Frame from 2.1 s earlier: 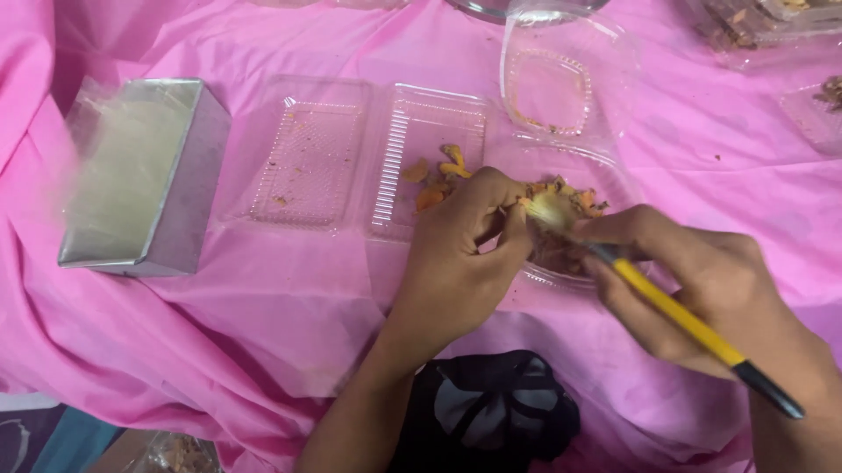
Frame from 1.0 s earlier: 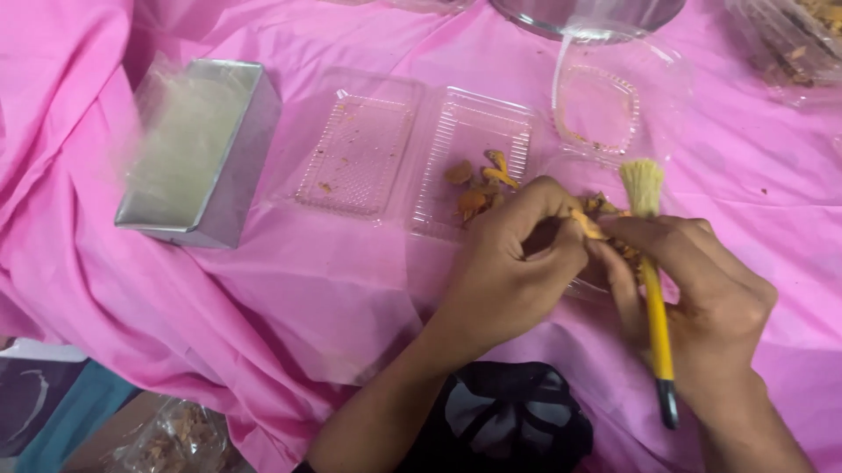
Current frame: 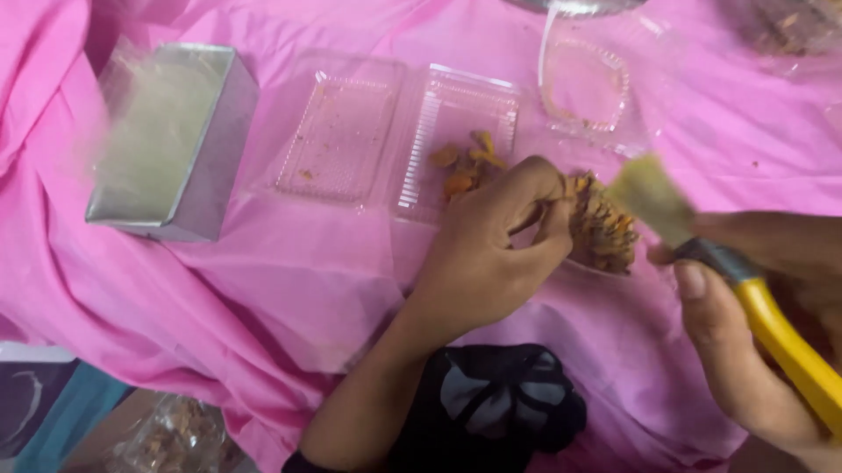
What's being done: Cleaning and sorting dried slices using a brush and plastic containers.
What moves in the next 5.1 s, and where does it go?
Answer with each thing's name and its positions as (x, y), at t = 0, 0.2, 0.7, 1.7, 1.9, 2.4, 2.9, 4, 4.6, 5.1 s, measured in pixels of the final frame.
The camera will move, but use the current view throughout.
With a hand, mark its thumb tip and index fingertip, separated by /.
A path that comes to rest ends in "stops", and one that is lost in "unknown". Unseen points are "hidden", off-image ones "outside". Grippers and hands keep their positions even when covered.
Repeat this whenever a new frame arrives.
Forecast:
yellow-handled brush: (763, 310) (705, 325) (631, 321) (665, 214) (679, 227) (713, 239) (717, 321) (729, 275) (815, 297) (728, 313)
dried orange slice: (570, 188) (564, 187) (553, 170) hidden hidden hidden hidden hidden hidden hidden
dried orange slice: hidden hidden hidden hidden (596, 204) (601, 209) (575, 198) (612, 224) (593, 209) (561, 193)
left hand: (561, 219)/(548, 225) (559, 211)/(539, 228) (552, 192)/(547, 207) (557, 217)/(545, 224) (559, 216)/(553, 216) (591, 213)/(603, 222) (563, 208)/(564, 217) (591, 238)/(595, 236) (572, 247)/(566, 243) (542, 217)/(535, 227)
right hand: (668, 291)/(639, 255) (633, 284)/(623, 268) (603, 277)/(599, 247) (622, 224)/(600, 197) (622, 212)/(601, 202) (612, 209)/(626, 201) (657, 262)/(679, 227) (631, 234)/(630, 211) (709, 235)/(697, 224) (635, 267)/(626, 255)

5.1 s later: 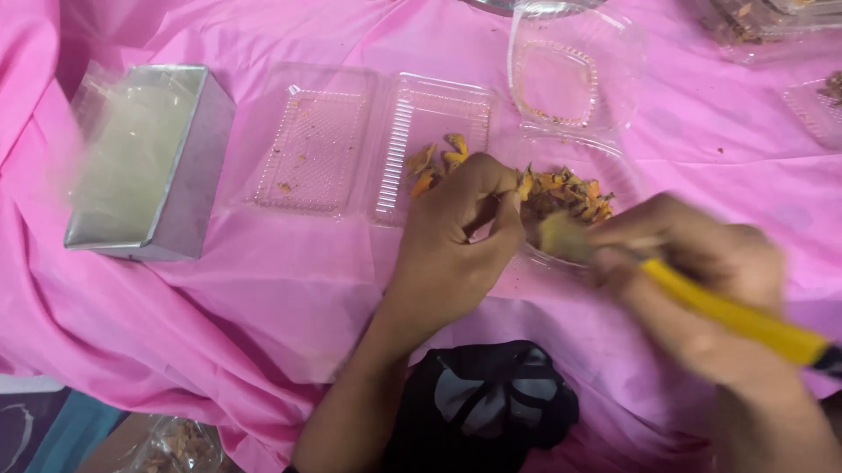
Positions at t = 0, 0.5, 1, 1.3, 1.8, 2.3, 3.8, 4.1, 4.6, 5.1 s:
yellow-handled brush: (688, 293) (654, 212) (585, 190) (638, 190) (673, 211) (687, 304) (632, 250) (679, 251) (718, 297) (673, 262)
dried orange slice: hidden hidden hidden (550, 192) (562, 201) (551, 190) (554, 199) (579, 205) (541, 186) (520, 185)
left hand: (508, 211)/(500, 221) (527, 212)/(534, 183) (523, 219)/(533, 182) (524, 206)/(521, 209) (545, 219)/(548, 225) (545, 214)/(532, 222) (543, 211)/(542, 224) (549, 211)/(561, 195) (529, 210)/(521, 223) (505, 199)/(504, 207)
right hand: (600, 254)/(591, 242) (618, 207)/(578, 184) (534, 202)/(529, 191) (587, 182)/(560, 188) (606, 188)/(592, 170) (625, 249)/(628, 219) (564, 203)/(577, 188) (583, 216)/(585, 197) (621, 256)/(623, 232) (599, 249)/(586, 217)

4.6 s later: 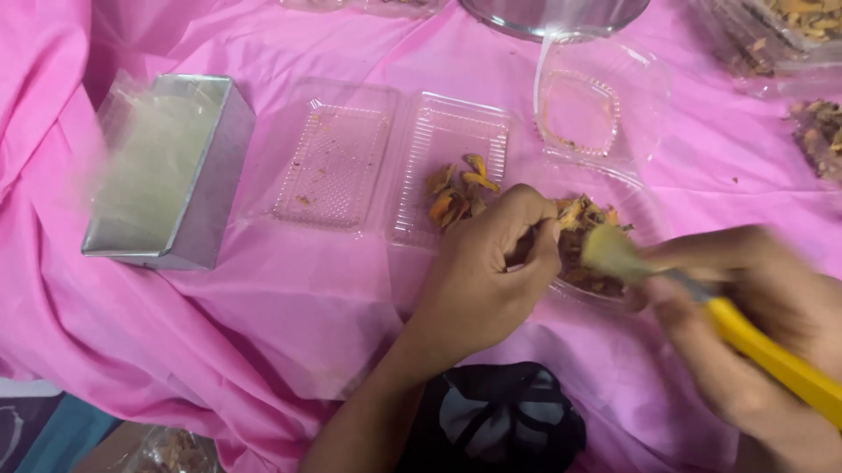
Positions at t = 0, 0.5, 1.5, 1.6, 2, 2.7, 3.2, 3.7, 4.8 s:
yellow-handled brush: (741, 335) (693, 297) (731, 267) (727, 268) (752, 324) (706, 335) (689, 315) (718, 303) (708, 279)
dried orange slice: (566, 217) (545, 215) hidden hidden hidden hidden hidden hidden hidden
dried orange slice: hidden hidden (606, 247) (600, 242) (575, 229) (566, 229) (588, 245) (595, 245) hidden
left hand: (553, 239)/(546, 252) (529, 228)/(528, 236) (572, 251)/(563, 258) (587, 253)/(587, 254) (567, 237)/(549, 265) (560, 235)/(532, 268) (580, 248)/(569, 276) (577, 263)/(580, 271) (538, 225)/(544, 220)
right hand: (642, 289)/(644, 265) (618, 280)/(606, 247) (617, 259)/(616, 244) (611, 249)/(611, 235) (644, 271)/(688, 201) (633, 284)/(620, 269) (618, 266)/(626, 241) (609, 249)/(618, 229) (638, 291)/(613, 259)

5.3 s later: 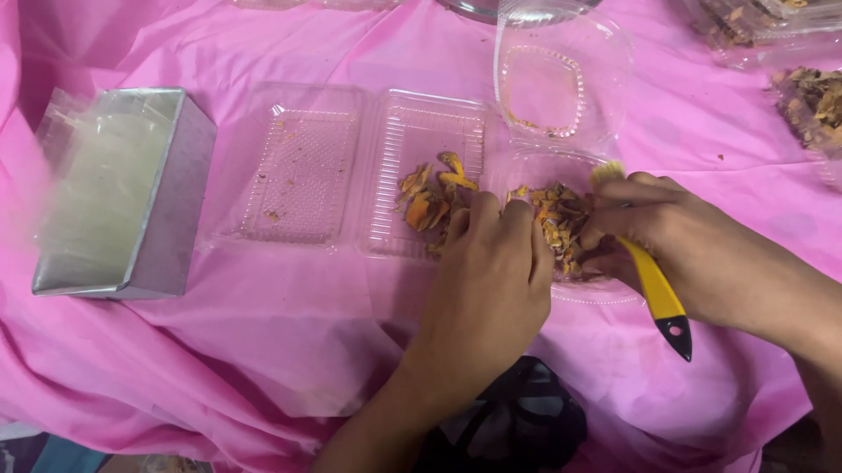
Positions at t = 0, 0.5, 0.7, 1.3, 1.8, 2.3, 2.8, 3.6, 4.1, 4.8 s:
yellow-handled brush: (645, 264) (642, 264) (671, 260) (718, 254) (745, 247) (668, 275) (692, 320) (643, 348) (669, 319) (687, 303)
dried brownish slice: hidden hidden hidden (595, 226) (602, 219) (559, 219) (541, 213) (531, 198) (534, 205) (583, 232)
left hand: (534, 235)/(527, 255) (512, 250)/(523, 256) (517, 243)/(526, 257) (546, 239)/(553, 234) (540, 227)/(541, 211) (547, 236)/(552, 243) (536, 227)/(529, 253) (518, 212)/(517, 245) (524, 222)/(522, 246) (563, 247)/(578, 230)
right hand: (582, 269)/(584, 263) (591, 255)/(595, 264) (598, 263)/(599, 256) (611, 243)/(604, 242) (617, 235)/(623, 231) (569, 239)/(581, 228) (621, 264)/(659, 213) (593, 292)/(611, 256) (592, 258)/(584, 247) (587, 245)/(580, 251)

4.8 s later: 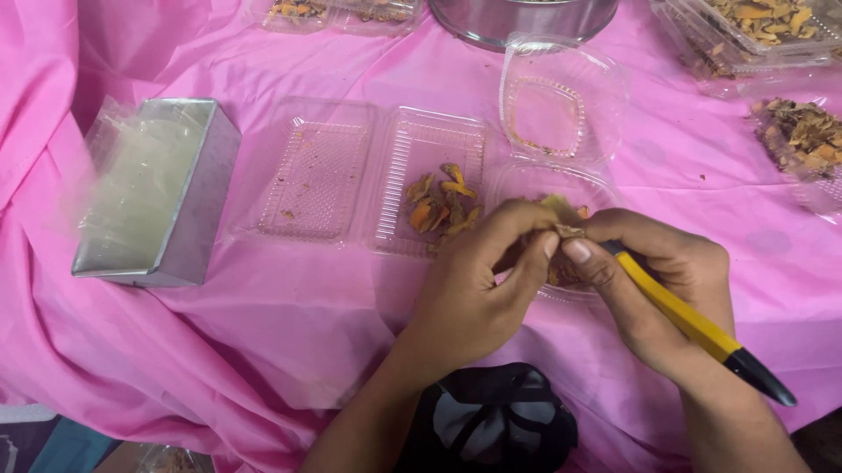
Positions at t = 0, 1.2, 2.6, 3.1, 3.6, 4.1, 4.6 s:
yellow-handled brush: (658, 296) (622, 333) (658, 270) (656, 269) (652, 280) (631, 340) (659, 312)
dried brownish slice: (567, 231) (526, 210) hidden hidden hidden hidden hidden
dried orange slice: hidden hidden hidden hidden (549, 245) (528, 223) (530, 230)
left hand: (548, 241)/(562, 228) (518, 232)/(513, 242) (532, 238)/(519, 259) (541, 246)/(531, 254) (533, 270)/(525, 270) (529, 252)/(515, 252) (518, 258)/(500, 257)
right hand: (572, 244)/(566, 250) (580, 280)/(595, 264) (597, 270)/(602, 258) (599, 256)/(593, 247) (584, 238)/(562, 217) (592, 288)/(601, 257) (595, 254)/(593, 242)

